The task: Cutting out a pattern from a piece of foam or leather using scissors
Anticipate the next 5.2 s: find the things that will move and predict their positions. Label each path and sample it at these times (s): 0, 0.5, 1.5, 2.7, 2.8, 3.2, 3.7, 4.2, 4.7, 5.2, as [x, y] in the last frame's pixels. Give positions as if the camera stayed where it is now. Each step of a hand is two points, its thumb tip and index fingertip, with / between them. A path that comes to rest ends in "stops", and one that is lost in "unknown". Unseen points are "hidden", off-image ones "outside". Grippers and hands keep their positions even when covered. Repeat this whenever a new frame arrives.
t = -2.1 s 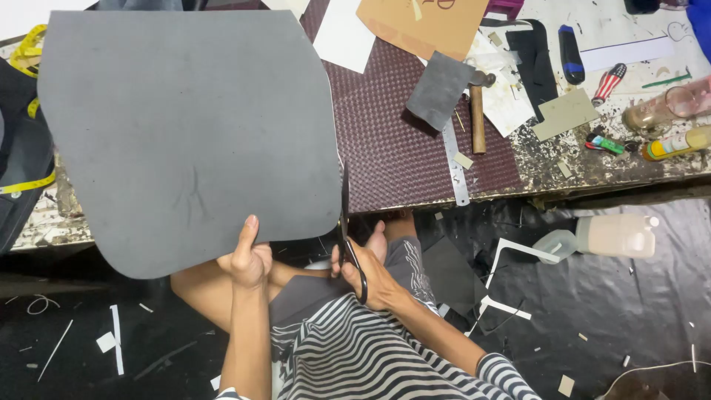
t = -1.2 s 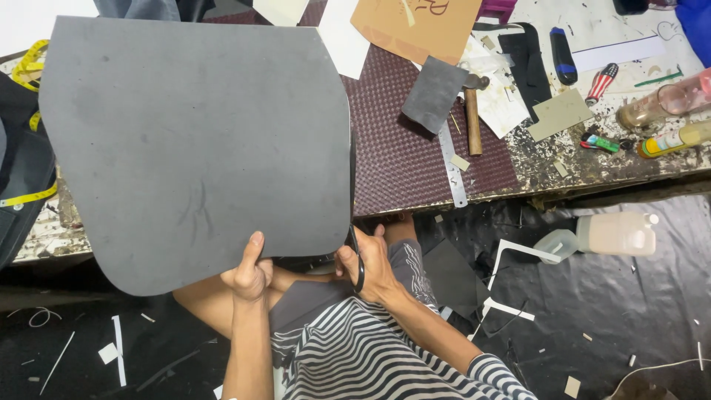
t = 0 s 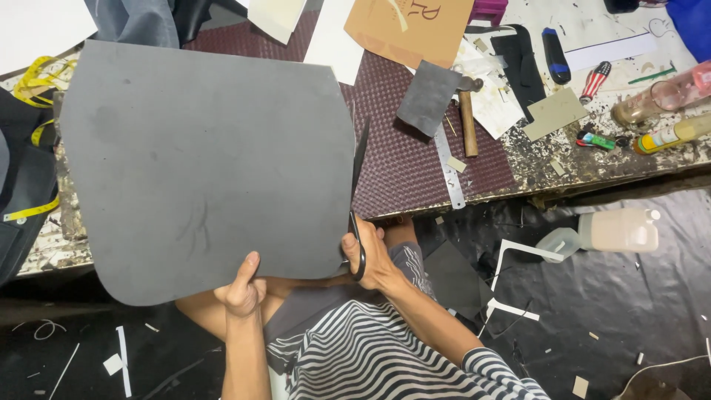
large gray panel with cream backing: [208, 170] [205, 169] [200, 164] [221, 189] [247, 211] [258, 218] [298, 181] [299, 186] [262, 220] hidden
black-handled scissors: [354, 202] [353, 203] [357, 205] [419, 159] [413, 157] [392, 175] [396, 196] [417, 210] [427, 206] [428, 194]
left hand: [255, 262]/[225, 241] [249, 263]/[221, 242] [217, 270]/[189, 245] [192, 280]/[191, 269] [183, 270]/[184, 241] [141, 214]/[160, 216] [309, 252]/[309, 248] [308, 242]/[306, 239] [239, 261]/[213, 264] unknown
right hand: [345, 227]/[330, 232] [346, 233]/[339, 250] [354, 244]/[342, 239] [389, 205]/[384, 199] [388, 210]/[391, 204] [361, 229]/[374, 224] [372, 219]/[380, 225] [390, 238]/[396, 246] [413, 230]/[416, 238] [417, 227]/[421, 235]

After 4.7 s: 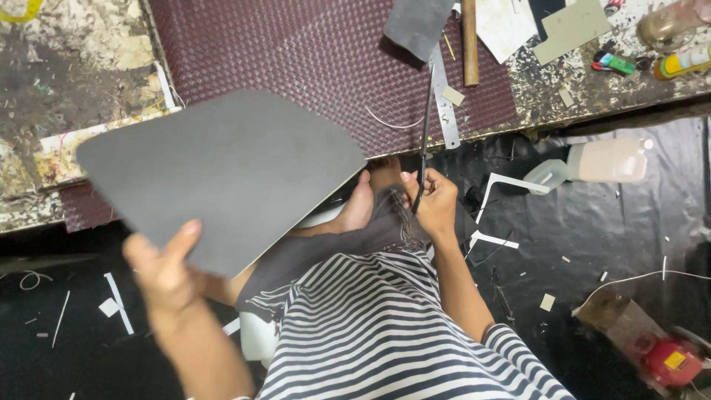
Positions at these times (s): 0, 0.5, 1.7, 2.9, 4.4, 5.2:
large gray panel with cream backing: [222, 176] hidden [202, 87] [220, 57] stops
black-handled scissors: [423, 150] [425, 137] [371, 111] [381, 112] stops
small gray rectangular cover sheet: [419, 24] [419, 24] [419, 24] [419, 24] [419, 24] outside
small cardboard glue spreader: [567, 97] [567, 97] [567, 97] [567, 97] [457, 54] [481, 4]
right hand: [405, 176]/[409, 186] [410, 173]/[414, 183] [366, 156]/[381, 145] [447, 189]/[438, 194] [462, 60]/[467, 61] outside

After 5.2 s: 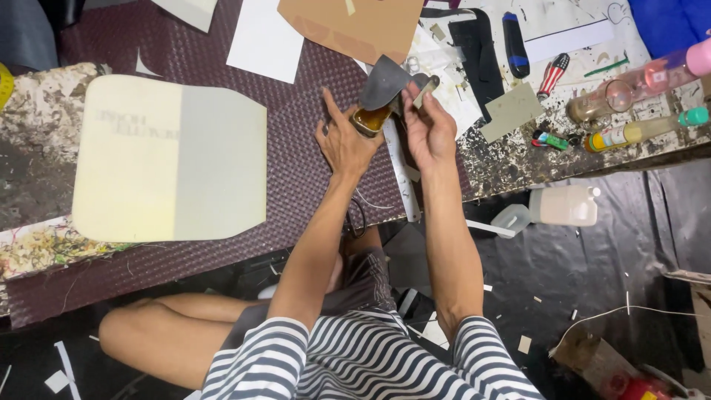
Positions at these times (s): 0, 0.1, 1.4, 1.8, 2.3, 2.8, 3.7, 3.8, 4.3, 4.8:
large gray panel with cream backing: [172, 159] [172, 159] [172, 159] [177, 168] [180, 179] [184, 188] [182, 196] [183, 196] [181, 192] [187, 189]
small gray rectangular cover sheet: [384, 83] [402, 80] [402, 88] stops
small cardboard glue spreader: [422, 97] [444, 86] [396, 107] [366, 149] [280, 145] [280, 160] [278, 215] [279, 220] [294, 143] [280, 136]
left hand: [377, 133]/[326, 91] [376, 131]/[326, 91] [267, 175]/[237, 160] [256, 182]/[249, 181] [251, 187]/[249, 190] [253, 190]/[251, 192] [253, 186]/[249, 192] [253, 186]/[249, 192] [245, 188]/[260, 161] [263, 187]/[261, 150]
right hand: [432, 97]/[428, 94] [451, 86]/[449, 82] [399, 105]/[399, 101] [367, 147]/[373, 136] [283, 144]/[286, 142] [281, 160]/[282, 158] [274, 218]/[277, 219] [275, 224]/[278, 225] [295, 142]/[300, 137] [282, 135]/[285, 134]

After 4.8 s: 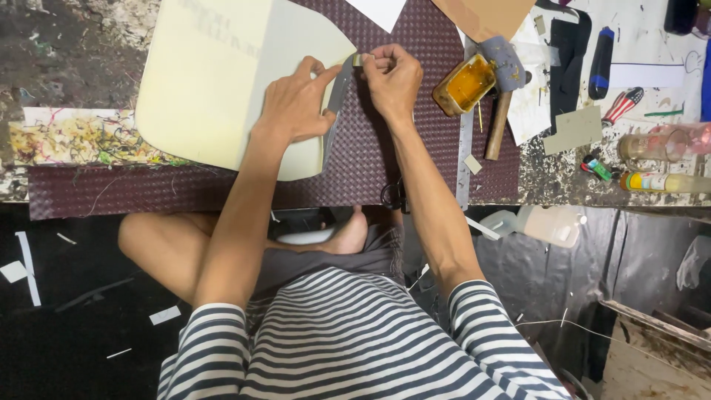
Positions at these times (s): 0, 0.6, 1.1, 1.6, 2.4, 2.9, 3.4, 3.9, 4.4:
large gray panel with cream backing: [242, 83] [241, 86] [238, 84] [240, 85] [239, 82] [254, 54] stops
small cardboard glue spreader: [360, 59] [351, 70] [351, 53] [352, 50] [341, 103] [440, 162] [480, 209] [487, 211] [491, 216]
left hand: [323, 112]/[334, 67] [324, 112]/[332, 67] [323, 112]/[331, 67] [324, 113]/[331, 67] [320, 107]/[330, 61] [346, 101]/[341, 46] [362, 102]/[350, 48] [370, 89]/[356, 34] [373, 107]/[354, 49]
right hand: [366, 59]/[370, 60] [360, 65]/[361, 64] [364, 55]/[364, 55] [366, 44]/[367, 46] [355, 95]/[352, 93] [447, 161]/[452, 156] [484, 211]/[488, 211] [490, 218]/[493, 217] [494, 220]/[497, 218]

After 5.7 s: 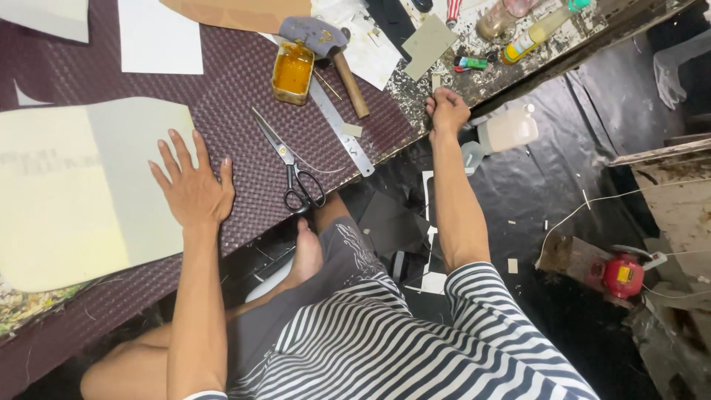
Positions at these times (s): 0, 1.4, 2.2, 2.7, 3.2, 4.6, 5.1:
large gray panel with cream backing: [89, 191] [89, 191] [89, 191] [94, 190] [91, 189] [154, 229] [154, 229]
black-handled scissors: [288, 160] [288, 160] [288, 160] [286, 153] [285, 147] [335, 228] [353, 241]
small gray rectangular cover sheet: [312, 34] [285, 67] [279, 75] [278, 105] stops
left hand: [228, 162]/[195, 136] [227, 160]/[190, 134] [227, 159]/[192, 133] [208, 236]/[169, 201] [162, 259]/[167, 230] [257, 281]/[271, 274] [280, 282]/[269, 274]
right hand: [438, 89]/[443, 89] [329, 61]/[313, 33] [271, 40]/[304, 12] [306, 201]/[309, 181] [302, 197]/[309, 181] [338, 256]/[338, 263] [405, 259]/[353, 285]

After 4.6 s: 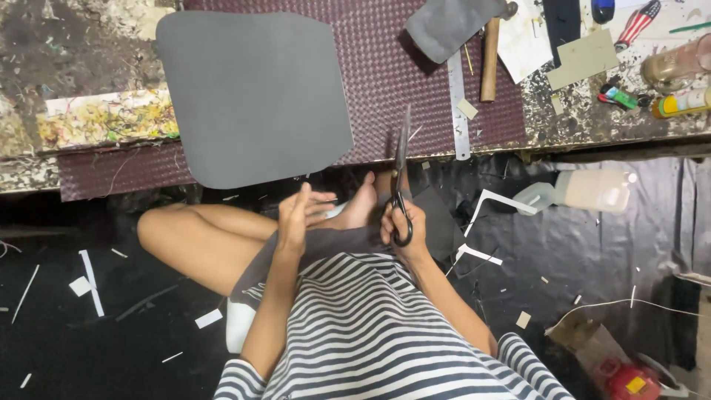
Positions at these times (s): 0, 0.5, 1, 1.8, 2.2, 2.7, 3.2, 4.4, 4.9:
large gray panel with cream backing: [253, 98] [253, 98] [261, 109] [231, 100] [141, 33] [72, 38] [64, 43] [62, 41] [61, 38]
black-handled scissors: [399, 183] [416, 199] [401, 188] [385, 179] [338, 183] [328, 178] [324, 176] stops
left hand: [313, 189]/[325, 191] [327, 204]/[319, 193] [285, 177]/[288, 181] [251, 175]/[236, 163] [215, 143]/[193, 133] [194, 149]/[156, 140] [192, 155]/[145, 142] stops
right hand: [394, 206]/[388, 214] [464, 236]/[398, 236] [435, 221]/[385, 224] [390, 213]/[368, 213] [344, 229]/[326, 218] [340, 228]/[319, 218] [331, 229]/[317, 222] [324, 234]/[323, 226] [321, 223]/[330, 237]

